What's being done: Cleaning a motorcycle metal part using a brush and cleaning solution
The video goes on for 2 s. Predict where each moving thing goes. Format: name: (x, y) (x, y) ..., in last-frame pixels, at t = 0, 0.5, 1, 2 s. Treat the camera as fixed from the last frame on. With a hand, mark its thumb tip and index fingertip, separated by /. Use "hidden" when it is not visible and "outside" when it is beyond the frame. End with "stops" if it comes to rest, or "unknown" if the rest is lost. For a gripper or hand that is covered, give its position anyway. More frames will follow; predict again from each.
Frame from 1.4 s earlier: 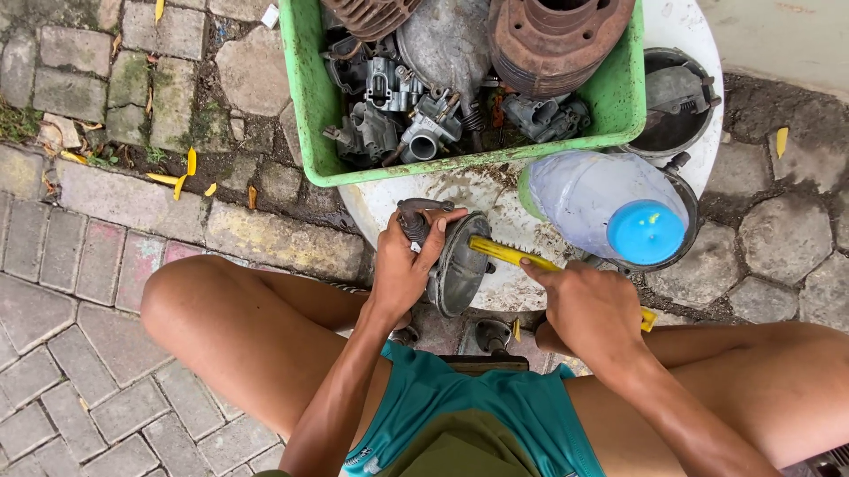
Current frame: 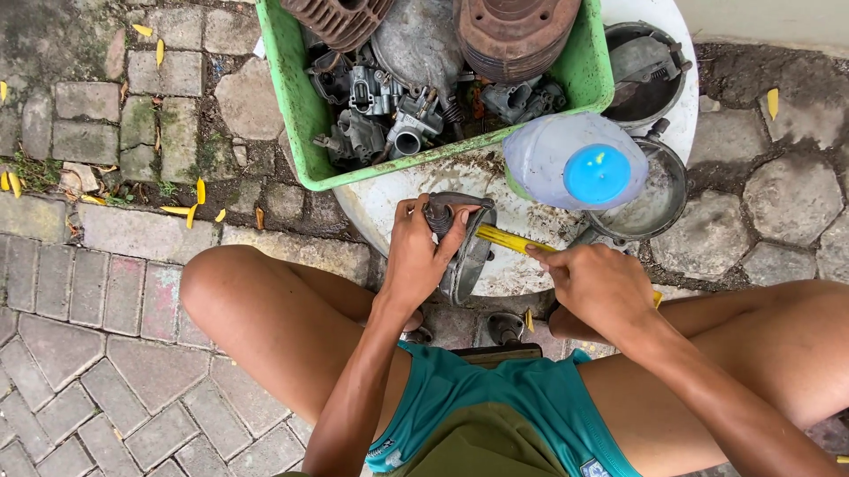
yellow wire brush: (521, 245) (515, 262) (512, 260) (510, 240)
left hand: (466, 215)/(443, 205) (479, 209)/(455, 203) (473, 217)/(461, 220) (444, 260)/(451, 271)
right hand: (559, 285)/(545, 269) (555, 291)/(539, 277) (553, 285)/(539, 276) (538, 263)/(513, 244)

